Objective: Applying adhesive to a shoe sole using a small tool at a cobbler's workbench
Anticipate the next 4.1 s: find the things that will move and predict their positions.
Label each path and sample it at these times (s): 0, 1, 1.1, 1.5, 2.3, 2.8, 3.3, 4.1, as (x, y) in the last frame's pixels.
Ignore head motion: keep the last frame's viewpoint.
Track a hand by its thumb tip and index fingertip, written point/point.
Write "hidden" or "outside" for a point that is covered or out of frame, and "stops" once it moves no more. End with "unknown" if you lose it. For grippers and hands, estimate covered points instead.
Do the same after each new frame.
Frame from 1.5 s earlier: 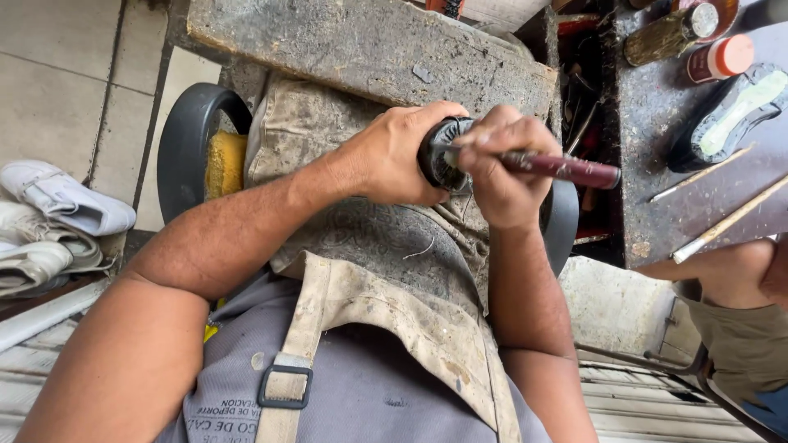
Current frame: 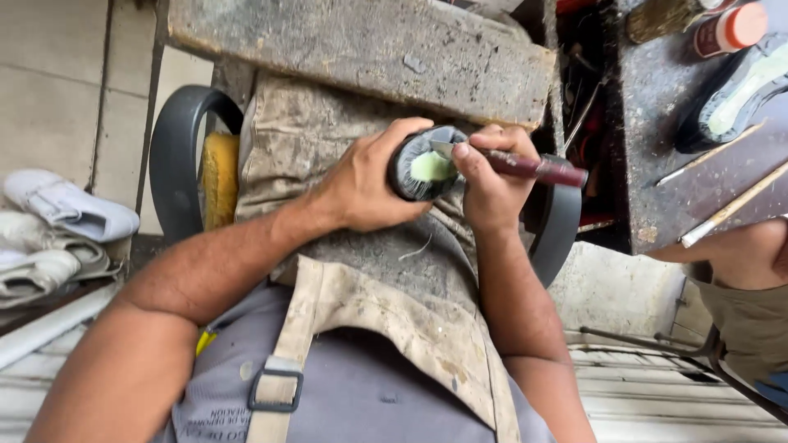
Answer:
black shoe with green underside: (427, 164) (417, 179) (423, 178) (434, 170) (452, 145) (454, 151) (453, 148) (450, 146)
knife with maroon handle: (515, 165) (489, 207) (511, 195) (518, 209) (571, 162) (547, 159) (547, 152) (543, 134)
left hand: (428, 204)/(434, 124) (429, 223)/(420, 139) (433, 218)/(426, 139) (437, 211)/(451, 134) (430, 176)/(522, 101) (447, 159)/(499, 84) (448, 154)/(495, 86) (444, 156)/(485, 80)
right hand: (460, 144)/(478, 144) (438, 169)/(452, 173) (443, 180)/(461, 173) (445, 180)/(461, 187) (504, 136)/(521, 130) (478, 110)/(492, 122) (491, 105)/(507, 114) (471, 108)/(488, 110)

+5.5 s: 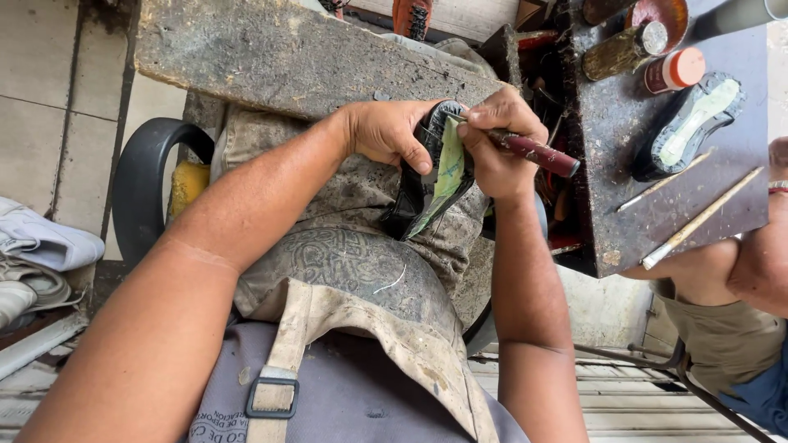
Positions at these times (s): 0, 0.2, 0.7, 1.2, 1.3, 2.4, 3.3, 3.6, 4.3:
black shoe with green underside: (438, 172) (437, 174) (436, 172) (440, 155) (439, 159) (418, 188) (420, 188) (418, 187) (426, 185)
knife with maroon handle: (517, 144) (518, 143) (515, 134) (525, 144) (522, 157) (520, 154) (516, 185) (523, 173) (534, 166)
left hand: (425, 178)/(462, 132) (429, 172)/(461, 132) (428, 167)/(471, 125) (434, 65)/(484, 100) (448, 58)/(459, 126) (458, 91)/(441, 143) (475, 95)/(472, 149) (464, 91)/(456, 142) (466, 91)/(442, 137)
right hand: (461, 121)/(469, 124) (453, 121)/(460, 127) (464, 112)/(477, 114) (483, 123)/(498, 120) (476, 129)/(492, 128) (467, 135)/(481, 135) (450, 171)/(458, 170) (464, 154)/(466, 168) (482, 130)/(499, 134)

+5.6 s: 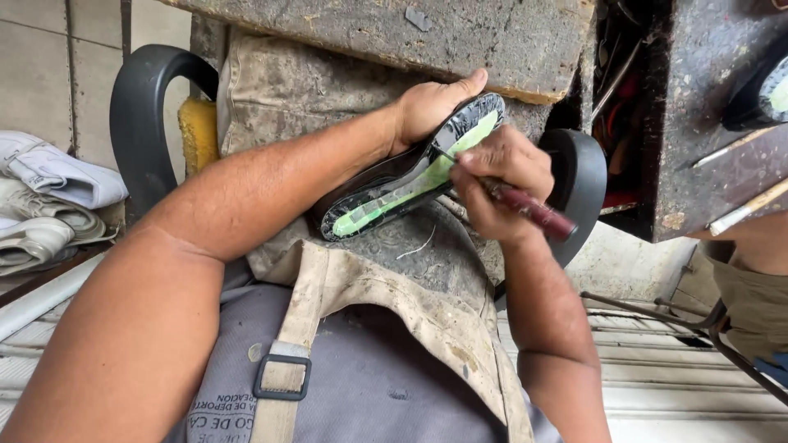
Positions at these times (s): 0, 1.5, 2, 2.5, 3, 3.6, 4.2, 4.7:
black shoe with green underside: (412, 176) (407, 179) (400, 155) (378, 133) (402, 127) (513, 82) outside outside
knife with maroon handle: (508, 196) (541, 188) (551, 203) (470, 238) (480, 253) (501, 177) outside outside
left hand: (486, 71)/(470, 124) (496, 50)/(466, 111) (449, 16)/(453, 90) (414, 12)/(421, 46) (397, 17)/(428, 11) (458, 109)/(483, 55) (383, 29)/outside (384, 50)/(366, 7)
right hand: (460, 161)/(462, 165) (481, 144)/(490, 152) (478, 176)/(479, 183) (414, 207)/(412, 218) (508, 259)/(427, 248) (454, 204)/(457, 174) outside outside

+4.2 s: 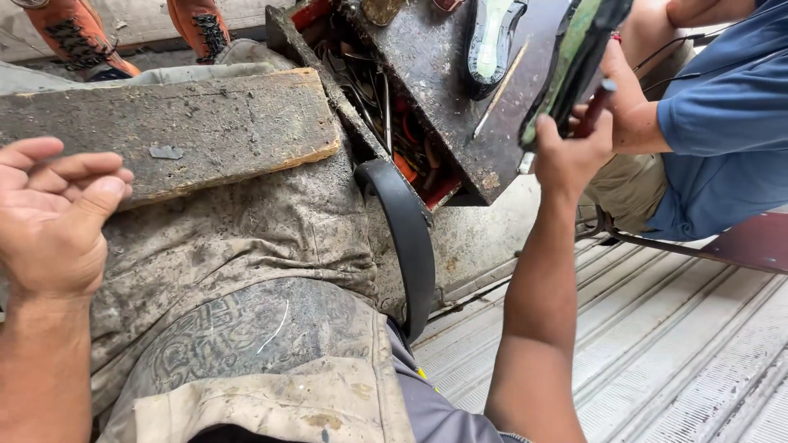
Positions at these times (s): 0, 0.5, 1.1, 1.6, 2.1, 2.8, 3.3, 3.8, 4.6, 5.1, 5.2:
black shoe with green underside: (574, 68) (540, 43) (531, 83) stops
black shoe with green underside: (492, 34) (492, 34) (486, 54) (511, 58) (477, 64) (477, 64) (477, 64) (477, 64) (477, 64) (492, 27) (497, 19)
knife with maroon handle: (591, 113) (530, 76) (494, 66) (560, 73) (356, 188) (287, 256) (289, 257) (291, 257) (286, 245) (492, 40) (490, 42)
wooden brush with black bristles: hidden hidden hidden hidden hidden hidden hidden (421, 170) (468, 137) stops
left hand: (117, 179)/(57, 153) (130, 195)/(83, 173) (139, 209)/(106, 194) (145, 212)/(125, 195) (227, 255)/(206, 191) (290, 265)/(289, 251) (287, 264)/(284, 249) (286, 262)/(285, 248) (306, 253)/(303, 240) (242, 263)/(230, 223) (230, 267)/(219, 230)
right hand: (547, 116)/(572, 115) (517, 90)/(544, 81) (476, 75)/(503, 63) (533, 77)/(535, 78) (364, 198)/(343, 192) (413, 173)/(417, 168) (392, 159)/(398, 157) (433, 186)/(432, 194) (310, 272)/(300, 231) (451, 57)/(503, 53) (464, 59)/(501, 58)

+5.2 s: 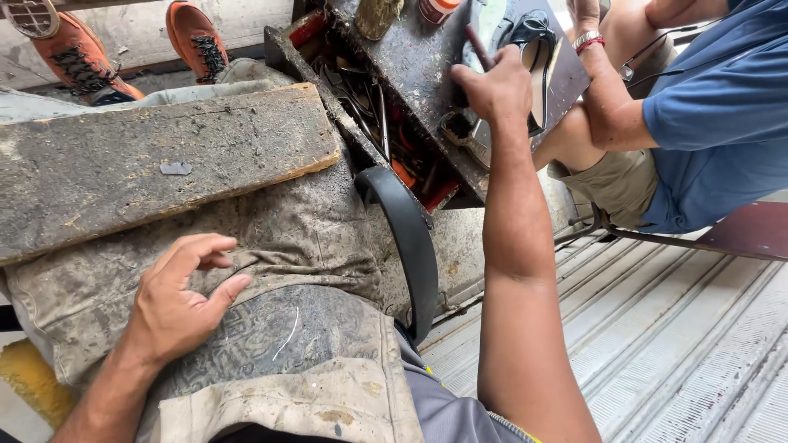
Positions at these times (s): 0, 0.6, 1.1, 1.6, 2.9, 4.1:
black shoe with green underside: (485, 31) (253, 204) (198, 240) (206, 237) stops
knife with maroon handle: (480, 52) (322, 271) (302, 170) (274, 170) (274, 174) (276, 177)
left hand: (243, 278)/(232, 243) (265, 224)/(238, 166) (193, 209)/(199, 215) (174, 201)/(210, 185) (182, 203)/(222, 204) (184, 195)/(221, 207)
right hand: (456, 69)/(491, 66) (299, 312)/(315, 252) (257, 167)/(261, 163) (230, 182)/(235, 175) (233, 218)/(238, 209) (231, 194)/(237, 178)

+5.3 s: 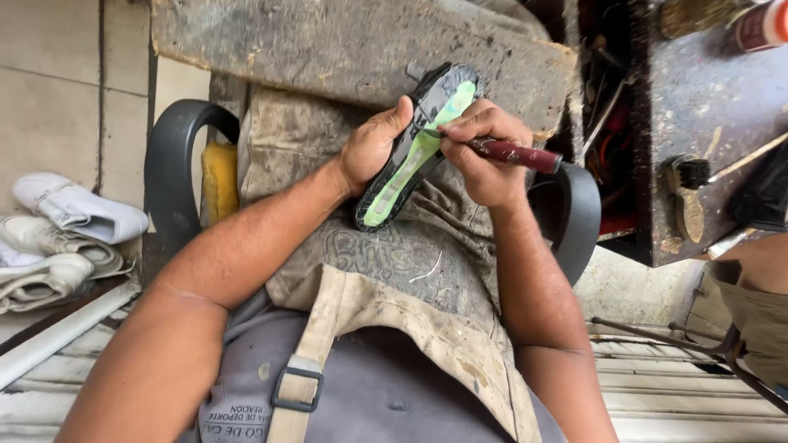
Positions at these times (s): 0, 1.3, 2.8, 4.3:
knife with maroon handle: (495, 149) (498, 131) (507, 130) (493, 226)
right hand: (436, 141)/(453, 138) (452, 120)/(464, 119) (458, 123)/(476, 120) (428, 224)/(425, 225)

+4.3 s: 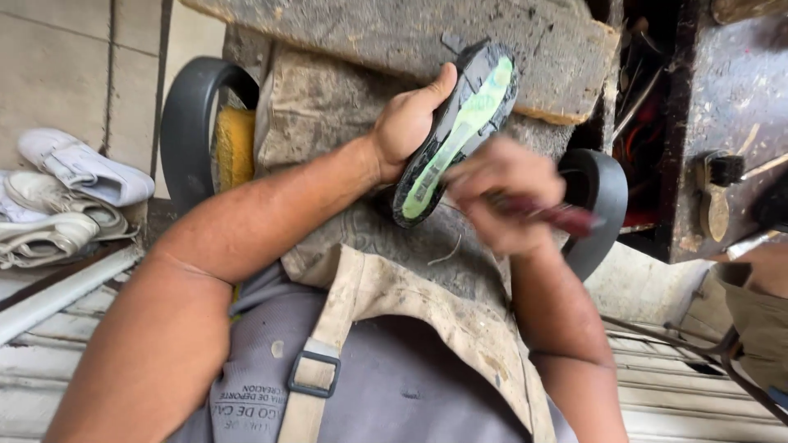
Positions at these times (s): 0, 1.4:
black shoe with green underside: (458, 133) (457, 152)
knife with maroon handle: (529, 208) (508, 216)
left hand: (457, 67)/(474, 107) (447, 103)/(460, 139)
right hand: (461, 202)/(458, 202) (458, 163)/(455, 194)

